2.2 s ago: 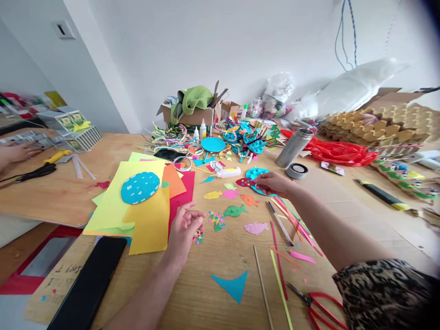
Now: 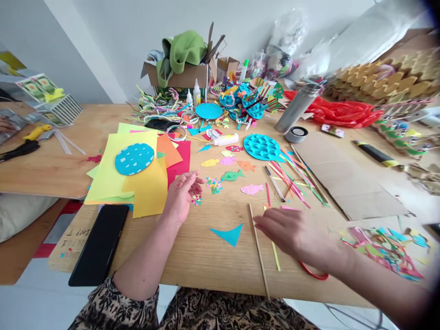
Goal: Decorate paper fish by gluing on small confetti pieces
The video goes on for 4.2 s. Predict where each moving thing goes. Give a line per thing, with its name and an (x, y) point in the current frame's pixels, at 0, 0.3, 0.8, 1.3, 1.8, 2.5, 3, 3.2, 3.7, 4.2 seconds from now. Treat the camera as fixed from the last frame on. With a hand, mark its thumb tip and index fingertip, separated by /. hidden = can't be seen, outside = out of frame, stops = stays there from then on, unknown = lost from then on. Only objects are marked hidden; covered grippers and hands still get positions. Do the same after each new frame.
thin wooden stick: (259, 251) (259, 252) (261, 255) (276, 245) (362, 179) (317, 167) (293, 171) (288, 172) (285, 171) (284, 171)
left hand: (198, 174)/(199, 174) (199, 175)/(199, 174) (200, 175)/(199, 174) (205, 180)/(204, 175) (257, 223)/(250, 204) (262, 215)/(254, 196) stops
right hand: (263, 225)/(258, 226) (260, 254)/(264, 256) (257, 256)/(264, 256) (279, 238)/(276, 241) (319, 172)/(334, 177) (291, 166)/(284, 169) (272, 176)/(271, 181) (270, 177)/(269, 181) stops

